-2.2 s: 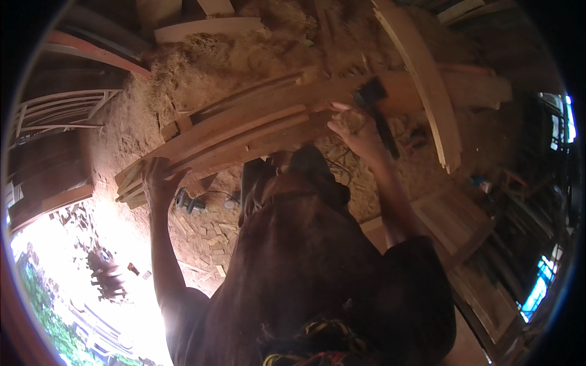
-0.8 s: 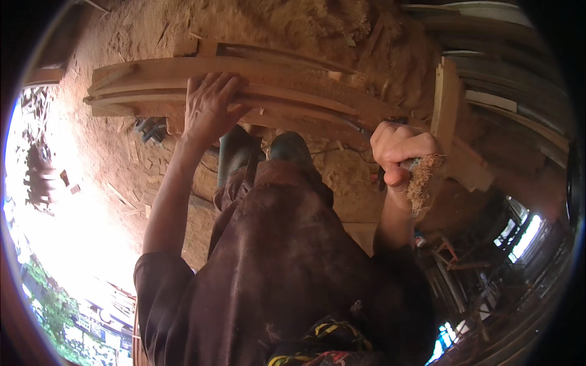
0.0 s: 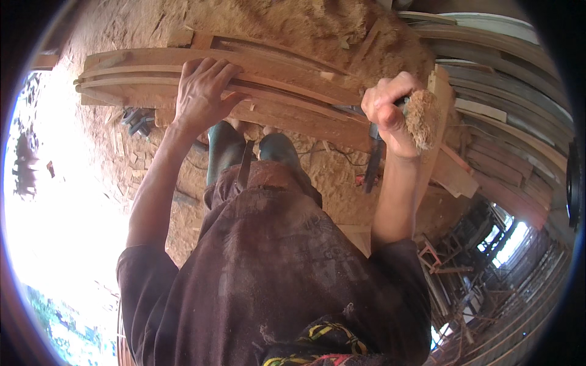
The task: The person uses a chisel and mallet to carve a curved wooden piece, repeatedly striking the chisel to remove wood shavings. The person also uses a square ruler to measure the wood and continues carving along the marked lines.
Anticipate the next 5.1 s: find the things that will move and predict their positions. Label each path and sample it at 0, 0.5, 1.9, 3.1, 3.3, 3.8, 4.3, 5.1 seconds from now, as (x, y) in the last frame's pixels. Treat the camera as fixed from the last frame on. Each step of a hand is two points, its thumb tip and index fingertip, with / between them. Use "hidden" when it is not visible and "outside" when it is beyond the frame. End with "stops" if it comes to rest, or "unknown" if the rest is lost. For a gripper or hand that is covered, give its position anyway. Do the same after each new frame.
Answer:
wide chisel with frayed wooden handle: (385, 114) (385, 124) (386, 101) (381, 134) (383, 135) (414, 142) (405, 140) (376, 156)
left hand: (242, 92)/(238, 69) (234, 104)/(235, 78) (241, 97)/(236, 76) (222, 99)/(222, 77) (219, 98)/(220, 77) (229, 99)/(229, 75) stops
right hand: (377, 112)/(386, 105) (392, 126)/(392, 111) (381, 59)/(384, 82) (434, 140)/(418, 146) (439, 144)/(422, 149) (414, 160)/(413, 145) (404, 165)/(402, 146) (320, 186)/(345, 164)

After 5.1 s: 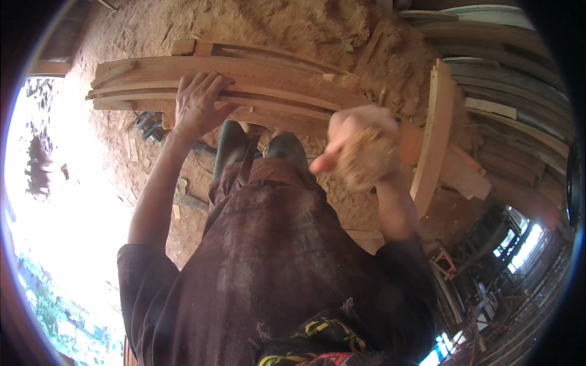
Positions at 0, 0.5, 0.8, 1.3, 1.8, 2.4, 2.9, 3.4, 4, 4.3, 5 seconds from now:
wide chisel with frayed wooden handle: (362, 146) (429, 198) (422, 213) (420, 202) (420, 210) (400, 188) (404, 162) (412, 153) (289, 133) (289, 90) (266, 82)
curved grooved wooden piece: (224, 96) (229, 82) (246, 124) (231, 164) (225, 118) (225, 103) (210, 107) (216, 99) (194, 92) stops
left hand: (234, 103)/(229, 82) (213, 90)/(198, 67) (222, 107)/(213, 102) (215, 150)/(216, 164) (199, 124)/(175, 105) (206, 111)/(193, 91) (169, 109)/(154, 85) (202, 99)/(190, 75) (192, 92)/(177, 71) (193, 95)/(179, 74) (194, 95)/(180, 74)
right hand: (303, 177)/(331, 156) (417, 173)/(425, 172) (440, 204)/(429, 208) (434, 185)/(425, 193) (416, 170)/(415, 172) (377, 157)/(383, 153) (400, 146)/(400, 136) (436, 151)/(424, 131) (260, 170)/(280, 137) (316, 90)/(319, 82) (288, 77)/(297, 78)

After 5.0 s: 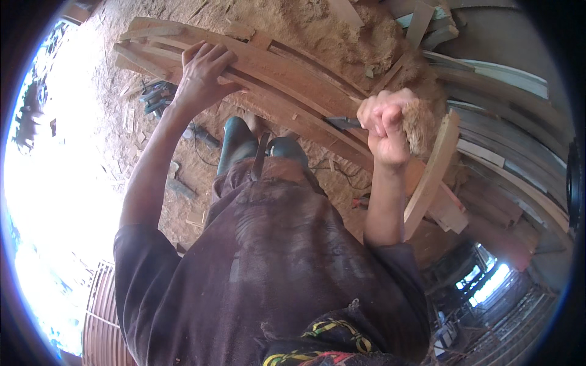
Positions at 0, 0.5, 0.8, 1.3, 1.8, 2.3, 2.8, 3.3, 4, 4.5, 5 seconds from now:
wide chisel with frayed wooden handle: (377, 123) (369, 113) (402, 130) (446, 184) (420, 200) (407, 158) (366, 109) stops
curved grooved wooden piece: (252, 87) (251, 84) (252, 87) (260, 91) (250, 82) (267, 90) stops
left hand: (240, 85)/(235, 59) (240, 87)/(235, 60) (239, 85)/(234, 57) (266, 103)/(274, 72) (223, 80)/(231, 58) (264, 88)/(272, 57) (355, 177)/(356, 163) (454, 308)/(460, 303) (448, 319)/(456, 310) (403, 198)/(400, 181) (276, 163)/(311, 154)
right hand: (385, 121)/(381, 119) (402, 102)/(383, 104) (477, 147)/(437, 127) (480, 197)/(469, 189) (447, 224)/(436, 205) (418, 163)/(412, 153) (367, 122)/(374, 111) (427, 198)/(430, 195) (431, 210)/(435, 207) (435, 225)/(441, 221) (353, 175)/(359, 160)

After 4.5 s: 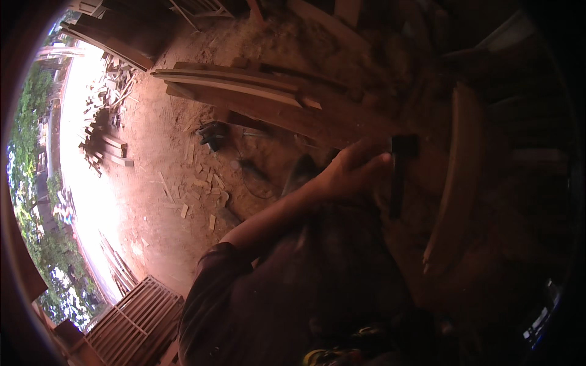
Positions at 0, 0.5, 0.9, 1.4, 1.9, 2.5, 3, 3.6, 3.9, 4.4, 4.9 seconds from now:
metal square ruler: hidden (249, 128) (302, 135) (363, 101) (401, 86) (357, 35) (335, 21) (326, 15) (326, 16) (324, 14) (340, 18)
left hand: (385, 155)/(388, 145) (237, 125)/(273, 122) (278, 115)/(315, 122) (354, 92)/(389, 100) (356, 167)/(388, 157) (264, 205)/(274, 197) (270, 208)/(280, 200) (269, 207)/(277, 199) (266, 207)/(275, 200) (264, 206)/(273, 198) (269, 199)/(275, 193)
right hand: (482, 228)/(490, 222) (340, 155)/(342, 136) (306, 121)/(304, 84) (342, 84)/(342, 56) (355, 79)/(351, 63) (320, 57)/(317, 51) (313, 56)/(311, 51) (311, 51)/(309, 47) (313, 52)/(310, 47) (311, 51)/(309, 46) (320, 51)/(316, 47)

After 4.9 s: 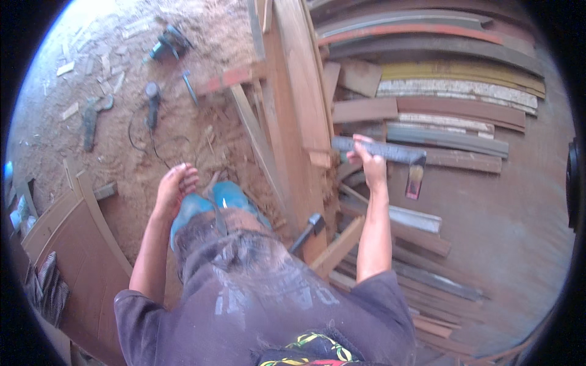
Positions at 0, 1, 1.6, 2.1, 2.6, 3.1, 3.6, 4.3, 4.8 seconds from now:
metal square ruler: (387, 152) (381, 2) outside outside outside outside outside (324, 217) (290, 216)
left hand: (182, 166)/(189, 165) (268, 64)/(246, 46) (267, 78)/(256, 49) (268, 79)/(259, 49) (267, 78)/(259, 49) (267, 77)/(259, 49) (269, 71)/(253, 47) (246, 60)/(230, 33) (238, 79)/(236, 57)
right hand: (358, 143)/(354, 137) (347, 1)/outside outside outside outside outside (379, 6)/(369, 20) (313, 219)/(306, 224) (274, 220)/(275, 227)

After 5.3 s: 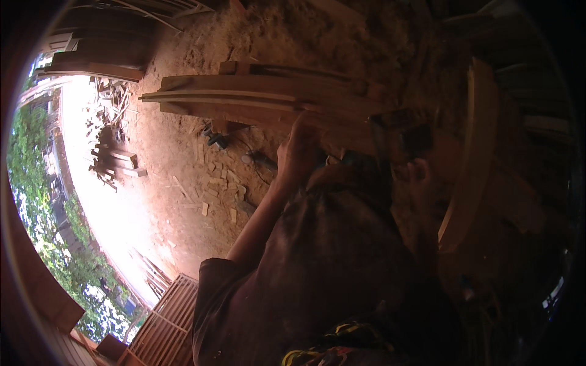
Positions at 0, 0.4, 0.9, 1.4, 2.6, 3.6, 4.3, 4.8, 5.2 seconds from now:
wide chisel with frayed wooden handle: (361, 89) (366, 82) (372, 75) (373, 72) (372, 159) (308, 111) (338, 115) (345, 117) (348, 113)
metal square ruler: (381, 146) (386, 172) stops
left hand: (315, 138)/(306, 111) (311, 151)/(301, 120) (312, 159)/(312, 140) (302, 153)/(302, 138) (400, 157)/(408, 142) (380, 132)/(379, 115) (380, 134)/(377, 117) (373, 134)/(370, 121) (378, 132)/(374, 117)
right hand: (408, 165)/(414, 161) (407, 118)/(412, 108) (355, 81)/(372, 68) (362, 84)/(378, 77) (431, 187)/(438, 169) (350, 116)/(354, 103) (377, 124)/(374, 118) (385, 126)/(382, 122) (383, 117)/(382, 114)

